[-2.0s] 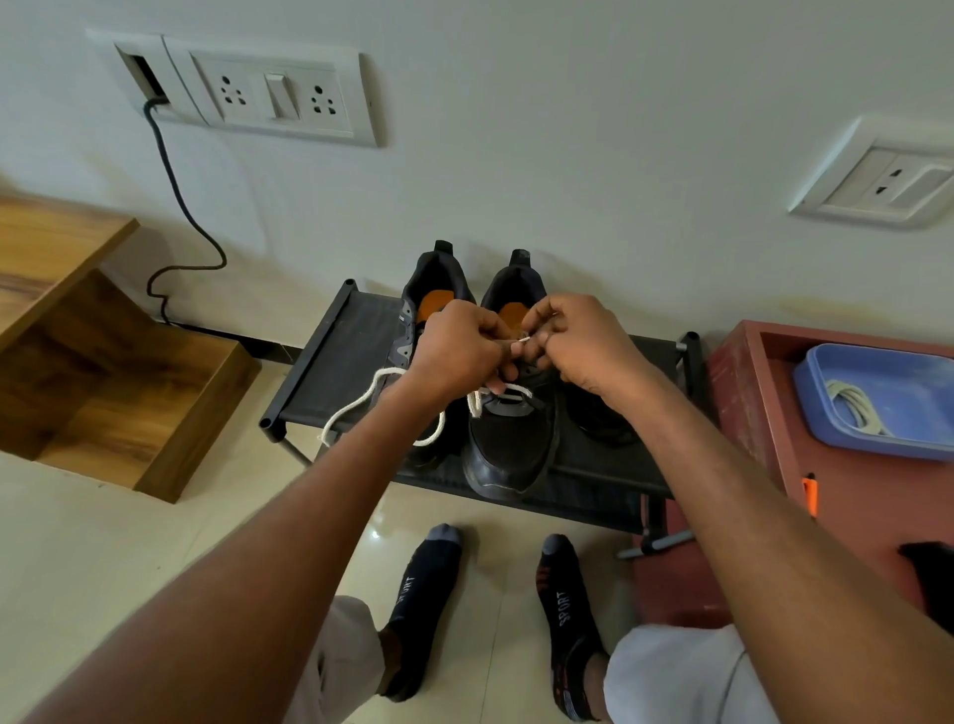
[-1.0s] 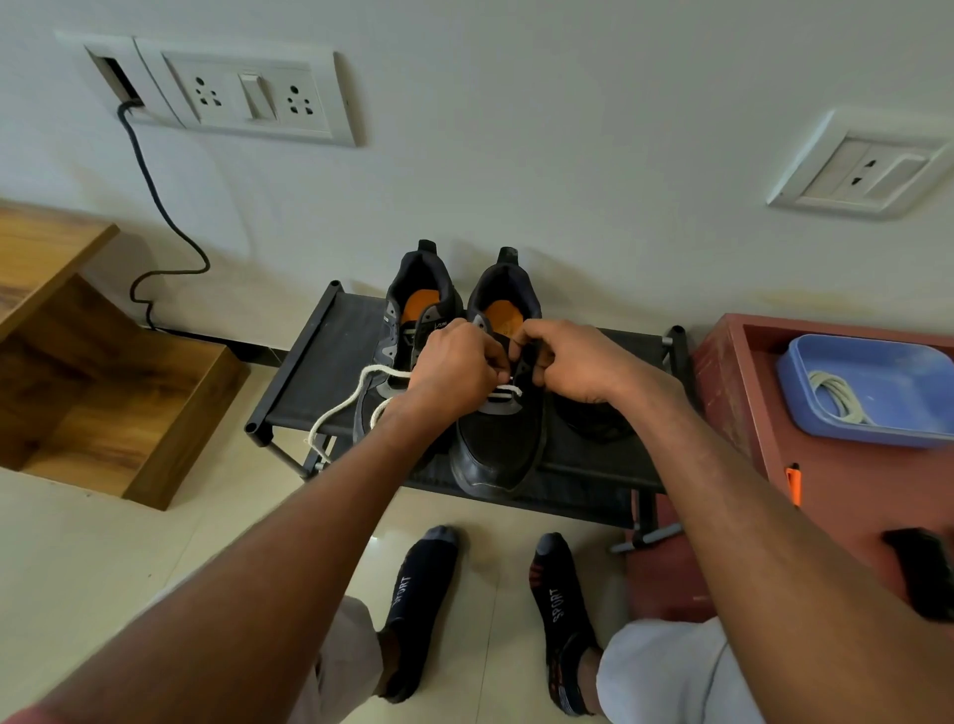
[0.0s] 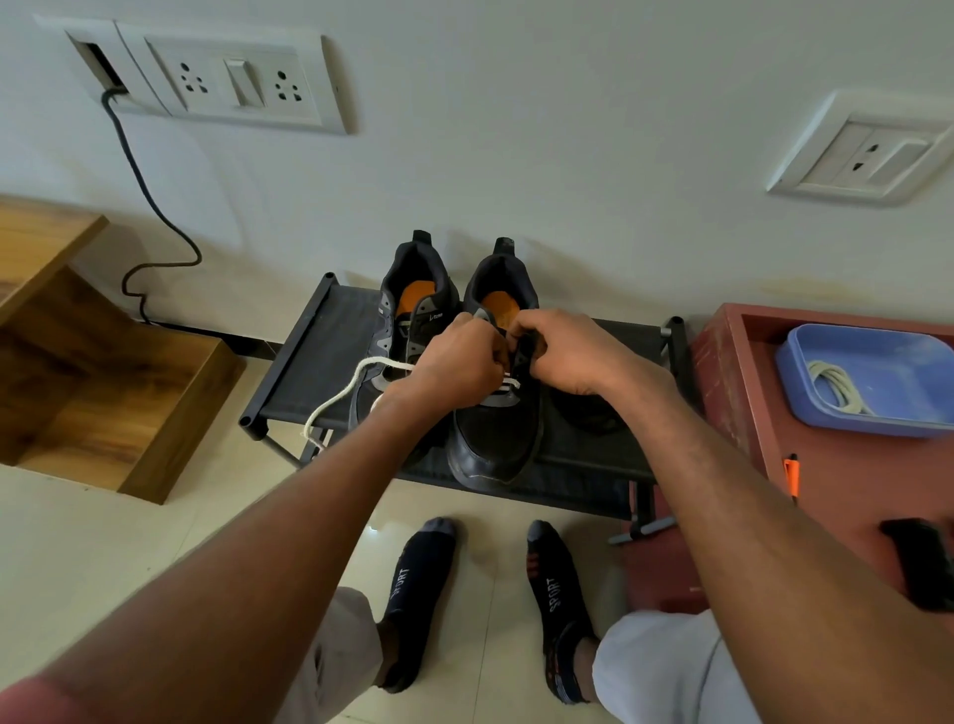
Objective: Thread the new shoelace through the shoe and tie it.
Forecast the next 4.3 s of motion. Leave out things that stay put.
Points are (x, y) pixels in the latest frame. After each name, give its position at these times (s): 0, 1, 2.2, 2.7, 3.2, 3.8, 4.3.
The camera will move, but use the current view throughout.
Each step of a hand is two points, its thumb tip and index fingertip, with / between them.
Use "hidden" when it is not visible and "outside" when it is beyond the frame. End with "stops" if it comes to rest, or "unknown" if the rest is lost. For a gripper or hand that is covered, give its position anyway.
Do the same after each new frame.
left hand: (491, 364)/(498, 370) (493, 357)/(499, 361) (474, 351)/(503, 343) (473, 351)/(493, 359) (477, 354)/(497, 359) (483, 353)/(498, 361) (482, 353)/(491, 364)
right hand: (538, 364)/(504, 344) (536, 371)/(507, 323) (517, 352)/(516, 358) (633, 252)/(637, 248) (528, 363)/(542, 362) (520, 374)/(526, 361) (523, 372)/(530, 350)

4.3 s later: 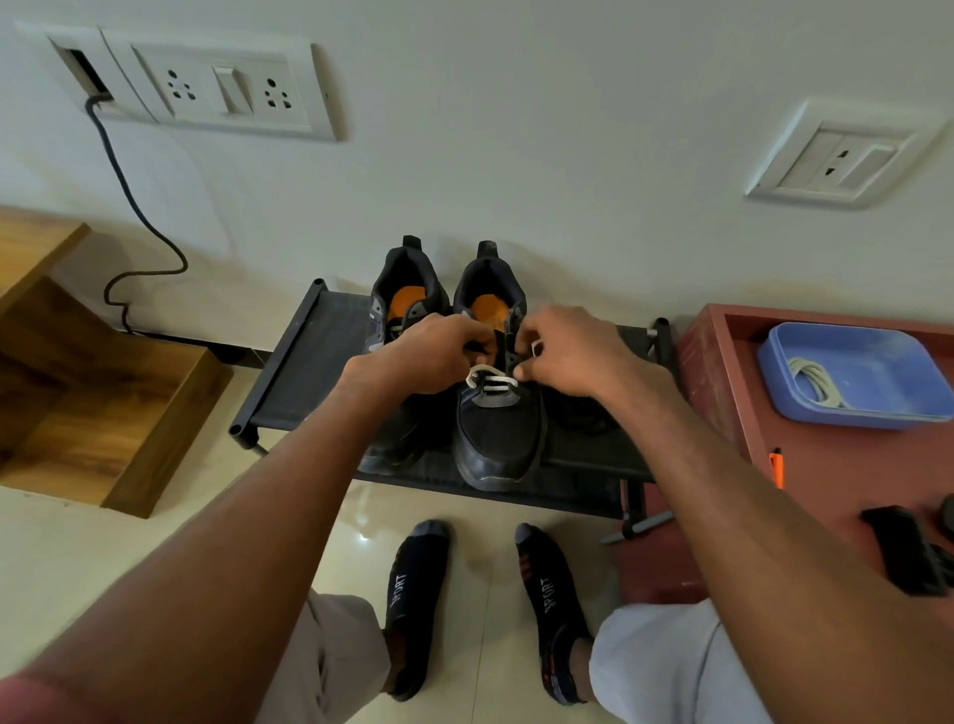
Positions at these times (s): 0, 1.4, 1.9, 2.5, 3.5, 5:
white shoelace: (490, 378) (494, 377) (498, 375) (501, 372) (488, 378) (465, 368)
left hand: (475, 355)/(484, 366) (451, 251)/(464, 303) (467, 271)/(469, 285) (487, 301)/(477, 312) (459, 358)/(480, 329) (467, 272)/(451, 287)
right hand: (516, 373)/(522, 352) (550, 316)/(548, 323) (518, 320)/(519, 325) (507, 332)/(501, 329) (499, 344)/(490, 346) (482, 409)/(489, 326)

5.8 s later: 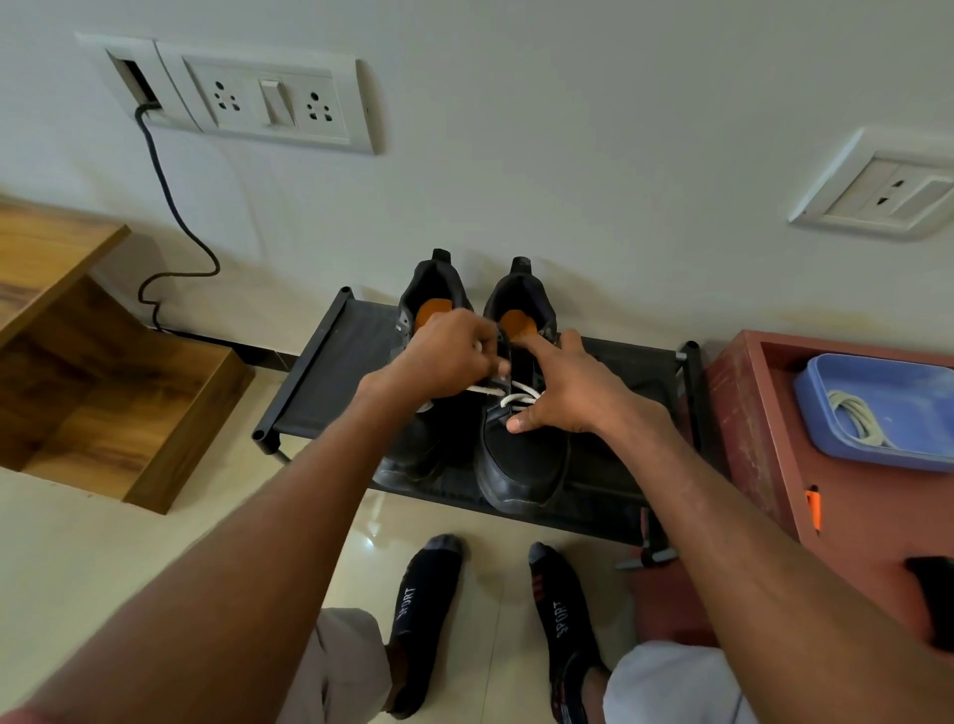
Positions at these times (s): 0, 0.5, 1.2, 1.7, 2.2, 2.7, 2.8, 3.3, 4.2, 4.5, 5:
white shoelace: (502, 393) (485, 387) (466, 388) (475, 396) (476, 389) (463, 410) (484, 412) (535, 408) (509, 385) (503, 401) (495, 401)
left hand: (504, 365)/(482, 367) (499, 328)/(473, 321) (462, 347)/(476, 350) (457, 325)/(458, 320) (494, 290)/(494, 305) (468, 351)/(479, 351) (464, 359)/(476, 345) (564, 291)/(558, 331) (489, 371)/(482, 381) (515, 347)/(511, 346) (517, 348)/(514, 350)
right hand: (508, 431)/(515, 343) (510, 431)/(516, 344) (474, 396)/(469, 389) (513, 386)/(509, 378) (511, 369)/(509, 370) (485, 374)/(502, 396) (509, 383)/(513, 382) (547, 346)/(542, 360) (588, 330)/(577, 331) (551, 327)/(546, 328) (550, 336)/(536, 336)

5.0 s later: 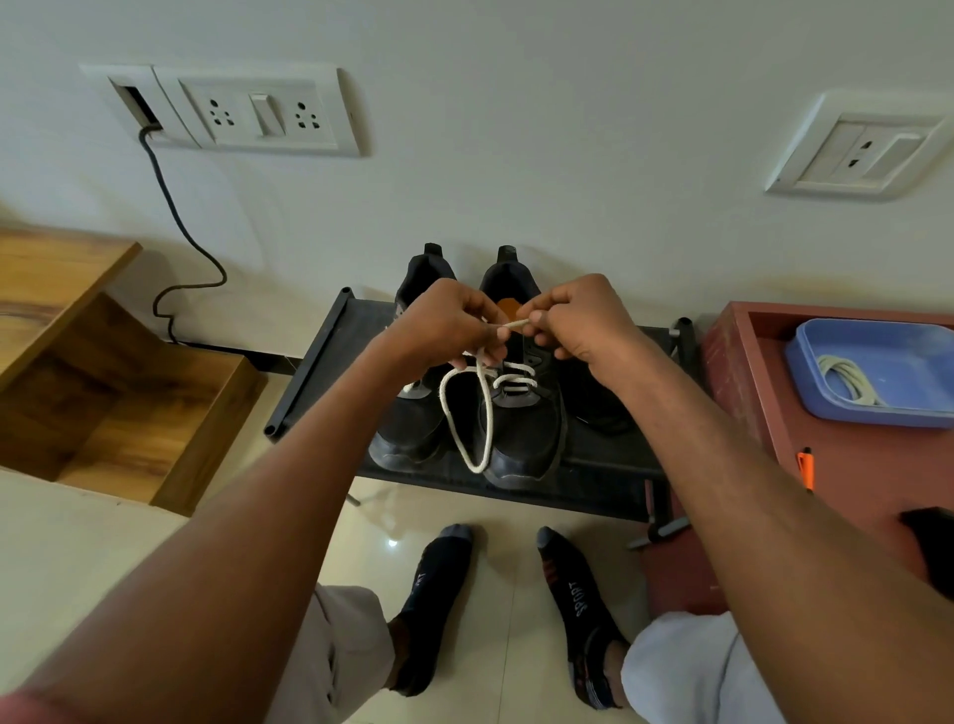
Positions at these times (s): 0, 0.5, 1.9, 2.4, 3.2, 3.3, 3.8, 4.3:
white shoelace: (487, 382) (488, 385) (494, 393) (497, 400) (498, 401) (499, 400) (504, 396) (506, 382)
left hand: (505, 330)/(503, 332) (508, 341)/(509, 344) (521, 354)/(530, 360) (511, 351)/(513, 354) (514, 356)/(513, 364) (511, 357)/(512, 364) (505, 363)/(513, 365) (501, 341)/(517, 339)
right hand: (537, 317)/(524, 318) (538, 336)/(507, 321) (557, 344)/(524, 330) (559, 343)/(520, 326) (556, 345)/(519, 320) (558, 347)/(519, 318) (549, 345)/(517, 319) (529, 366)/(542, 358)

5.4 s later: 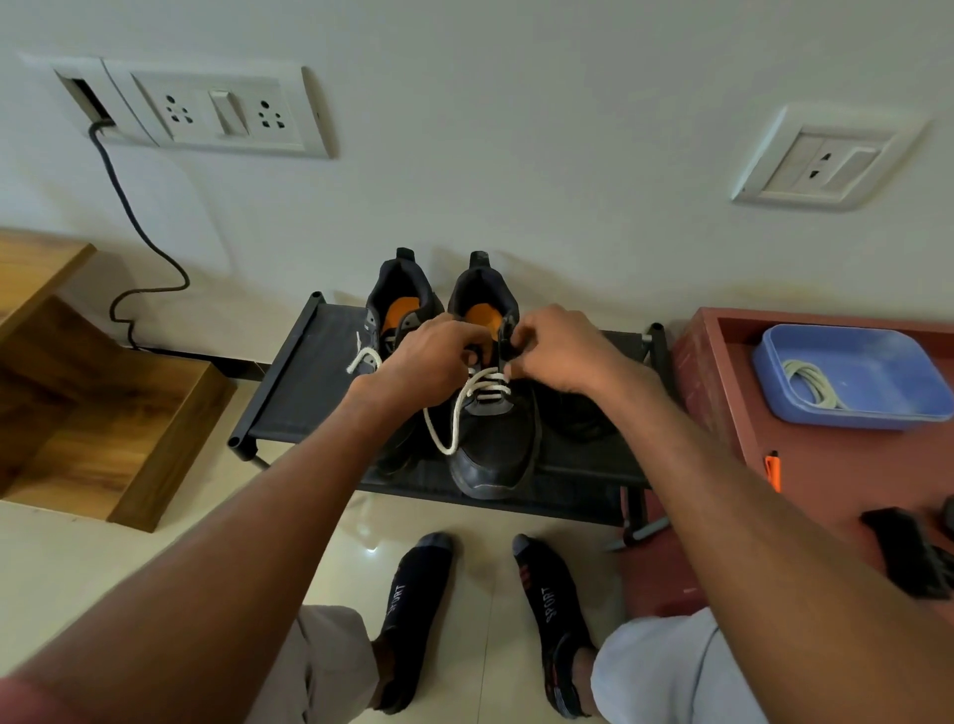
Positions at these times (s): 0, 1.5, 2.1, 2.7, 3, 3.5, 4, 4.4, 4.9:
left hand: (461, 356)/(491, 355) (463, 370)/(485, 359) (464, 314)/(470, 321) (439, 280)/(449, 295) (468, 294)/(468, 303) (468, 315)/(470, 321) (442, 349)/(473, 332) (441, 353)/(469, 328) (444, 360)/(450, 340)
right hand: (509, 374)/(513, 353) (517, 371)/(514, 358) (498, 330)/(480, 323) (578, 338)/(574, 334) (489, 316)/(485, 315) (486, 330)/(484, 323) (493, 341)/(485, 341) (483, 350)/(475, 347) (481, 349)/(473, 344)

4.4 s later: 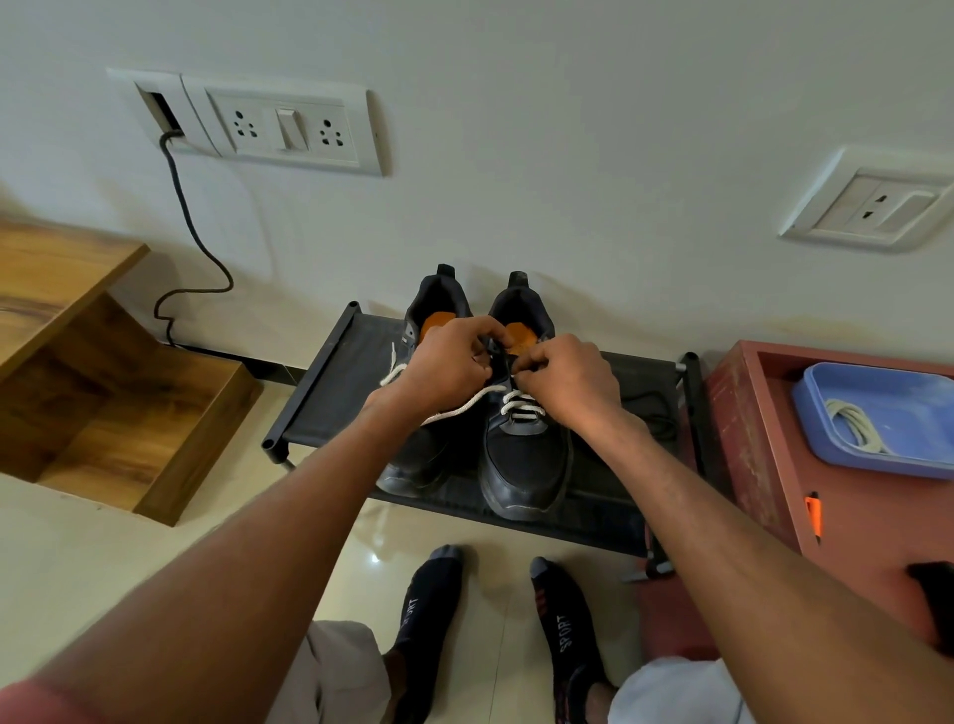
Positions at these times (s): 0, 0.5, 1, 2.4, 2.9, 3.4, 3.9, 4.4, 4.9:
white shoelace: (516, 400) (515, 399) (511, 399) (499, 387) (495, 386) (494, 386) (482, 398) (530, 354) (516, 381)
left hand: (478, 370)/(507, 347) (480, 378)/(487, 358) (490, 377)/(490, 365) (506, 335)/(489, 345) (502, 371)/(481, 372) (466, 310)/(472, 311) (441, 325)/(444, 319) (541, 262)/(558, 303) (536, 308)/(533, 314)
right hand: (520, 370)/(511, 367) (518, 369)/(509, 363) (519, 383)/(500, 378) (497, 402)/(519, 352) (497, 403)/(521, 354) (503, 385)/(517, 348) (493, 382)/(505, 371) (592, 262)/(593, 252) (542, 323)/(544, 327)

